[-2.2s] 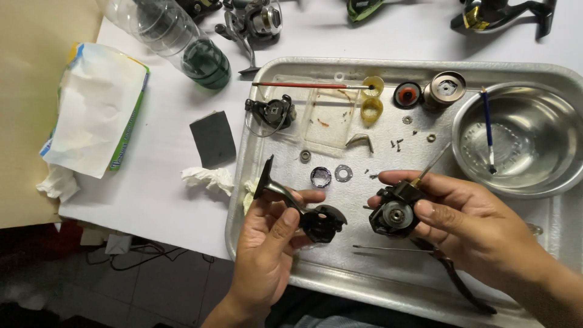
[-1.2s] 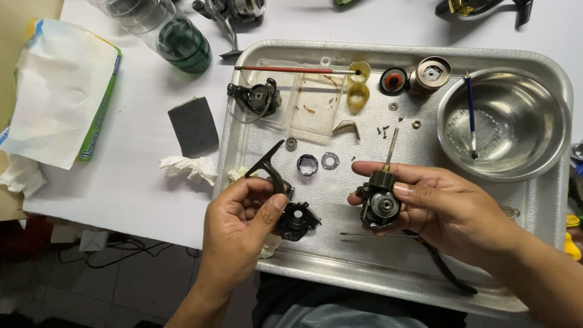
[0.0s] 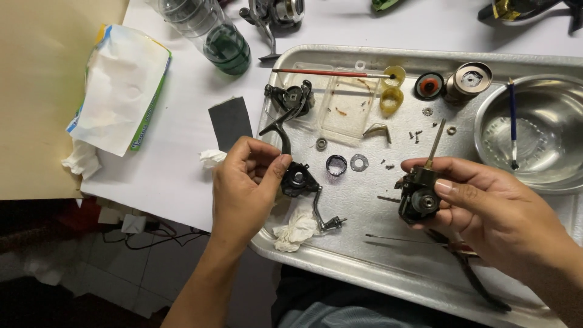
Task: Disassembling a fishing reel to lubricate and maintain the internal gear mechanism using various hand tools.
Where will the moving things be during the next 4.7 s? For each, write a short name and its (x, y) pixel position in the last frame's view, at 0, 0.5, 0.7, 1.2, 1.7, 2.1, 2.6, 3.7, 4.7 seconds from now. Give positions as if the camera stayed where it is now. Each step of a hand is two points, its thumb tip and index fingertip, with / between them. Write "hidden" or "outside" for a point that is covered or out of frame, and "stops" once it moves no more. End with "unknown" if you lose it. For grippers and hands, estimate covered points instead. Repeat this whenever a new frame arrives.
black reel housing with foot and crank handle: (293, 173) (299, 168) (301, 168) (306, 162) stops
reel gear assembly with main shaft: (420, 196) (421, 200) (420, 199) (429, 202) (436, 191) (435, 177) (435, 179) (427, 179) (431, 186)
left hand: (288, 157)/(278, 158) (292, 156)/(285, 161) (295, 156)/(286, 161) (349, 182)/(345, 172) (423, 163)/(405, 162) (408, 162)/(399, 147) (412, 194)/(405, 167) (410, 195)/(402, 170) (416, 201)/(409, 178)
right hand: (437, 187)/(407, 167) (437, 188)/(422, 174) (434, 187)/(420, 175) (441, 185)/(428, 172) (441, 173)/(412, 166) (423, 202)/(431, 153) (431, 199)/(439, 153) (437, 188)/(445, 165) (436, 190)/(449, 174)

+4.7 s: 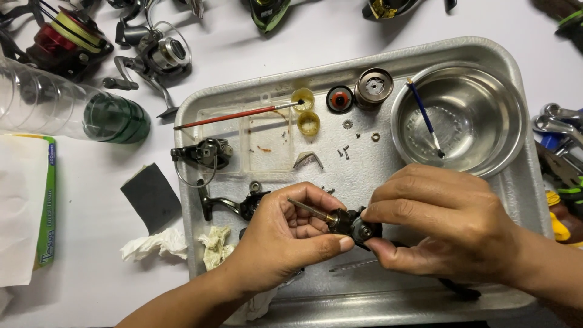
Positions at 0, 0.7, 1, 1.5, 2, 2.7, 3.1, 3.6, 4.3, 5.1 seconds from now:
left hand: (351, 243)/(340, 214) (349, 241)/(337, 211) (352, 245)/(341, 216) (352, 246)/(339, 216) (348, 239)/(334, 209) (349, 238)/(334, 209) (347, 237)/(333, 209) (343, 227)/(341, 197) (342, 227)/(339, 199) (345, 224)/(339, 210)

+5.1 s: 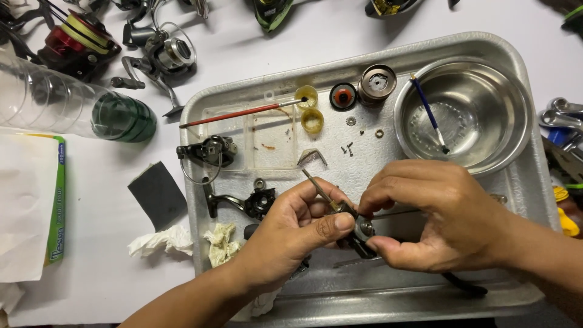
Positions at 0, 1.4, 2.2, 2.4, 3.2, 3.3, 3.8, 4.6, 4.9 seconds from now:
reel gear assembly with main shaft: (356, 230) (356, 238) (343, 222) (345, 226) (347, 225) (347, 227) (350, 233) (349, 218) (348, 212)
left hand: (348, 220)/(343, 206) (348, 223)/(351, 213) (335, 215)/(327, 202) (338, 220)/(330, 204) (346, 238)/(338, 206) (347, 240)/(340, 207) (348, 244)/(340, 213) (334, 205)/(345, 205) (335, 199)/(356, 191)
right hand: (365, 237)/(364, 212) (365, 250)/(367, 221) (353, 229)/(355, 206) (359, 233)/(359, 210) (359, 239)/(361, 209) (360, 239)/(362, 211) (364, 248)/(365, 221) (359, 230)/(362, 207) (357, 228)/(361, 202)

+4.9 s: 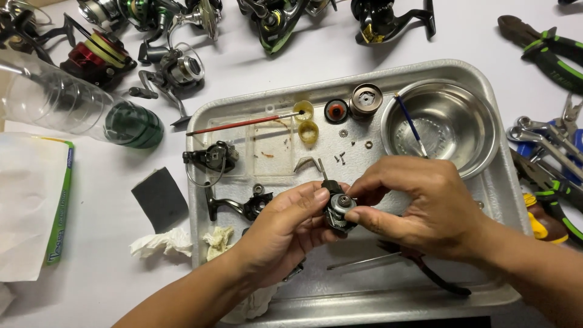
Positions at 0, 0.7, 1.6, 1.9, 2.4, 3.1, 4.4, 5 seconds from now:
reel gear assembly with main shaft: (340, 207) (338, 201) (340, 206) (340, 204) (346, 193) (346, 197) (339, 197) (303, 165)
left hand: (328, 196)/(347, 191) (329, 200)/(345, 182) (326, 197)/(350, 176) (326, 198)/(346, 180) (328, 207)/(330, 179) (333, 218)/(332, 189) (318, 197)/(326, 180) (289, 175)/(278, 153)
right hand: (348, 218)/(351, 196) (358, 211)/(347, 189) (359, 220)/(351, 186) (361, 216)/(351, 184) (366, 207)/(352, 175) (363, 214)/(358, 183) (393, 196)/(366, 172) (457, 110)/(478, 111)

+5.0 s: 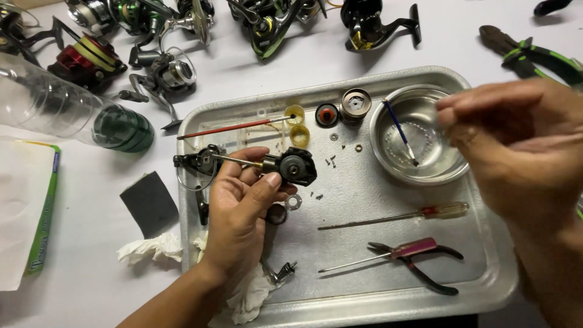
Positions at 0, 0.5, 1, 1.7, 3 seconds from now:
reel gear assembly with main shaft: (292, 168) (309, 184) (314, 193) (314, 201) (319, 202)
small blue paintbrush: (400, 131) (393, 118) (440, 97) (456, 85) (482, 82)
left hand: (278, 177)/(268, 155) (294, 191)/(283, 177) (294, 187)/(284, 184) (296, 189)/(290, 186) (305, 194)/(300, 181)
right hand: (438, 114)/(457, 115) (388, 134)/(400, 116) (428, 98)/(439, 88) (444, 81)/(451, 80) (478, 85)/(470, 75)

